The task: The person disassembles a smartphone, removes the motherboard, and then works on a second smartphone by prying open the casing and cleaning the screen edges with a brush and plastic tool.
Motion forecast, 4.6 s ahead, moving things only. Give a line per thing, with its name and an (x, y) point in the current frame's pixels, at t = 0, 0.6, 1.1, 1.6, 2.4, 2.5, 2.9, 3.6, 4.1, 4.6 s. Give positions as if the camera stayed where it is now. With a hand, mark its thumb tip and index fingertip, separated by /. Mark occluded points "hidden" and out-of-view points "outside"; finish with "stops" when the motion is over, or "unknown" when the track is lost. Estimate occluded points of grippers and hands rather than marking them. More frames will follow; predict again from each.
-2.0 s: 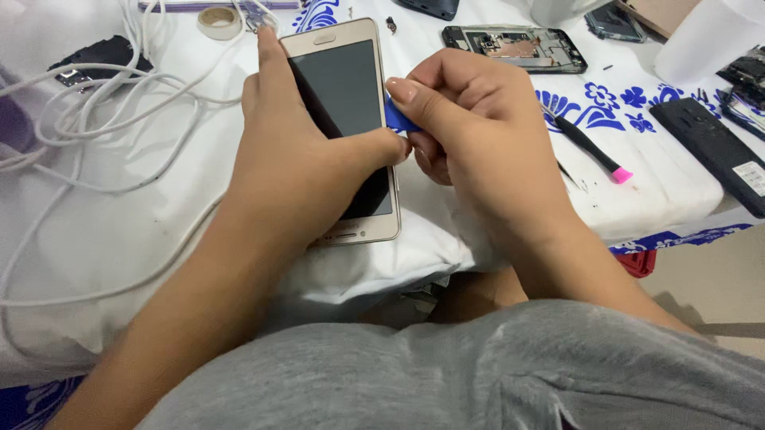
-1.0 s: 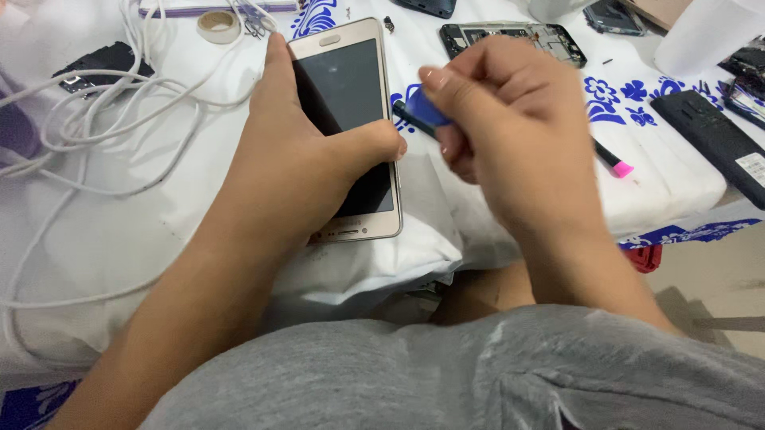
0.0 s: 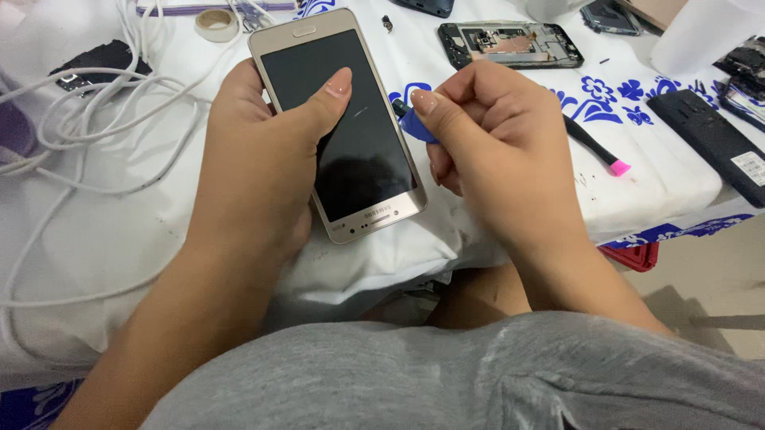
gold Samsung smartphone: (338, 125) (334, 125) (336, 133) (321, 130) (340, 125) (340, 126) (343, 136) (348, 142) (350, 136) (354, 138)
flat blue opening pick: (420, 124) (414, 130) (408, 135) (393, 138) (409, 121) (409, 123) (412, 139) (414, 151) (420, 127) (422, 127)
long blue plastic pry tool: hidden hidden hidden (513, 115) (480, 118) (488, 116) (492, 86) (467, 86) (446, 104) (521, 40)
left hand: (339, 77)/(325, 53) (331, 61)/(317, 62) (293, 41)/(328, 90) (257, 32)/(312, 92) (273, 43)/(327, 64) (275, 41)/(328, 58) (285, 43)/(333, 65) (298, 47)/(340, 79) (290, 48)/(333, 78) (295, 52)/(334, 76)
right hand: (422, 97)/(429, 121) (419, 102)/(425, 128) (408, 114)/(421, 130) (385, 106)/(394, 129) (487, 111)/(507, 107) (492, 103)/(511, 102) (477, 103)/(490, 89) (461, 100)/(477, 97) (443, 101)/(466, 108) (538, 15)/(526, 31)

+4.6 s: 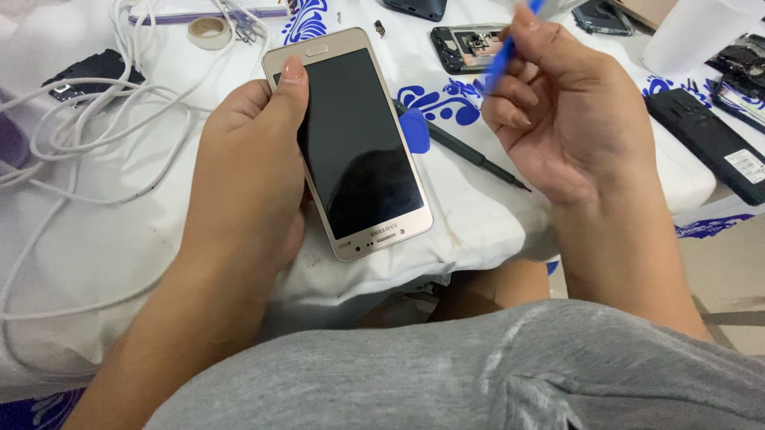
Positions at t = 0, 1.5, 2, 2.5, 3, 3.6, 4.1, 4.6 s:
gold Samsung smartphone: (348, 143) (353, 166) (366, 182) (351, 166) (341, 163) (345, 154) (346, 118) (332, 150)
flat blue opening pick: (415, 131) (417, 163) (434, 190) (418, 164) (407, 163) (415, 146) (415, 126) (389, 154)
long blue plastic pry tool: (510, 45) (466, 65) (428, 90) (488, 96) (471, 101) (454, 98) (476, 78) (434, 137)
left hand: (288, 60)/(327, 82) (317, 82)/(334, 129) (316, 84)/(346, 120) (302, 71)/(344, 121) (300, 62)/(312, 131) (285, 52)/(334, 102) (414, 152)/(251, 16) (374, 182)/(259, 13)
right hand: (527, 21)/(516, 36) (451, 57)/(467, 62) (450, 69)/(446, 76) (494, 85)/(515, 90) (460, 94)/(486, 105) (470, 83)/(460, 99) (483, 64)/(491, 86) (430, 132)/(447, 148)

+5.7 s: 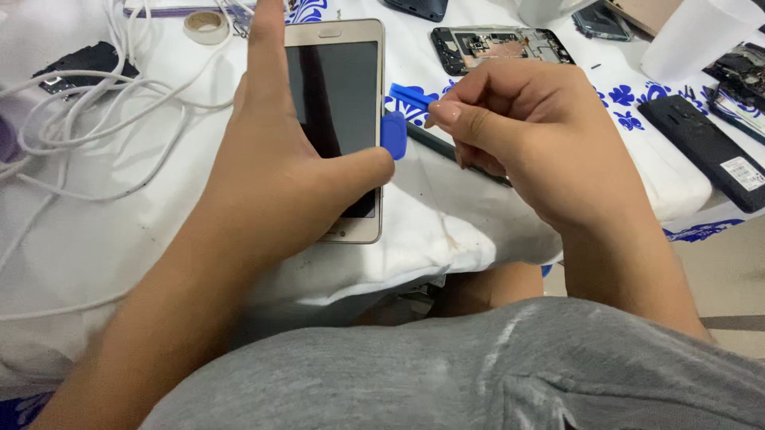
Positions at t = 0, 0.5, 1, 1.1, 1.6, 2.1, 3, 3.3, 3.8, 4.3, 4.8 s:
gold Samsung smartphone: (333, 129) (339, 135) (338, 139) (338, 138) (327, 146) (320, 149) (319, 136) (325, 136) (328, 146) (334, 153) (333, 144)
flat blue opening pick: (394, 135) (398, 149) (395, 149) (394, 150) (387, 157) (382, 156) (381, 140) (385, 138) (385, 150) (390, 164) (390, 148)
long blue plastic pry tool: (442, 110) (439, 114) (437, 112) (436, 111) (428, 111) (419, 124) (428, 107) (419, 109) (420, 126) (430, 139) (426, 125)
left hand: (375, 163)/outside (382, 174)/outside (378, 179)/(307, 0) (377, 181)/(312, 3) (374, 189)/(330, 21) (371, 193)/(343, 36) (364, 170)/outside (368, 170)/outside (372, 182)/(270, 22) (372, 189)/(284, 23) (376, 179)/(275, 19)
right hand: (445, 109)/(447, 119) (439, 115)/(442, 123) (424, 108)/(426, 117) (425, 110)/(428, 117) (420, 110)/(423, 119) (410, 120)/(406, 131) (422, 108)/(427, 122) (409, 107)/(407, 115) (405, 128)/(404, 140) (421, 142)/(417, 155) (411, 128)/(417, 131)

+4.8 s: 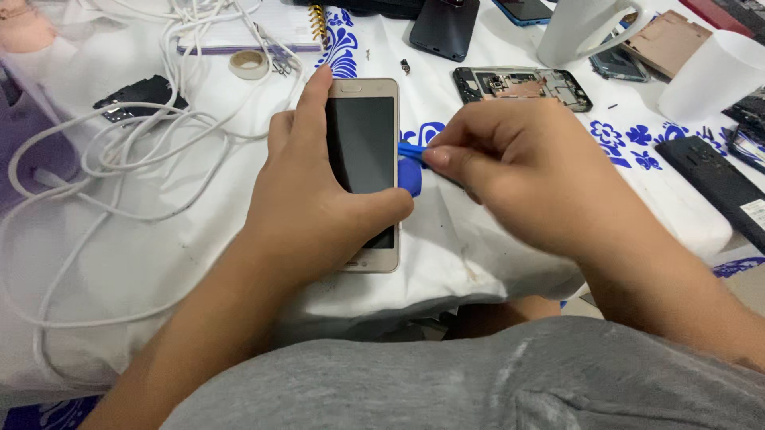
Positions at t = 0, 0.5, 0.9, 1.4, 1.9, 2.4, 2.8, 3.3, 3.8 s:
gold Samsung smartphone: (359, 173) (349, 171) (349, 165) (350, 159) (353, 153) (358, 157) (362, 161) (367, 161) (370, 139)
flat blue opening pick: (410, 177) (402, 176) (401, 165) (391, 144) (396, 143) (401, 151) (405, 158) (406, 151) (404, 144)
long blue plastic pry tool: (443, 158) (438, 150) (434, 142) (432, 134) (431, 161) hidden hidden hidden hidden
left hand: (396, 205)/(313, 67) (393, 205)/(312, 63) (390, 195)/(302, 67) (398, 175)/(314, 60) (403, 176)/(309, 51) (407, 187)/(318, 49) (401, 189)/(337, 59) (416, 179)/(359, 79) (404, 169)/(398, 135)
right hand: (430, 160)/(435, 163) (425, 145)/(424, 158) (431, 135)/(428, 155) (434, 121)/(429, 141) (432, 136)/(441, 128) (402, 143)/(415, 178) (409, 125)/(425, 160) (411, 122)/(434, 159) (411, 116)/(421, 143)

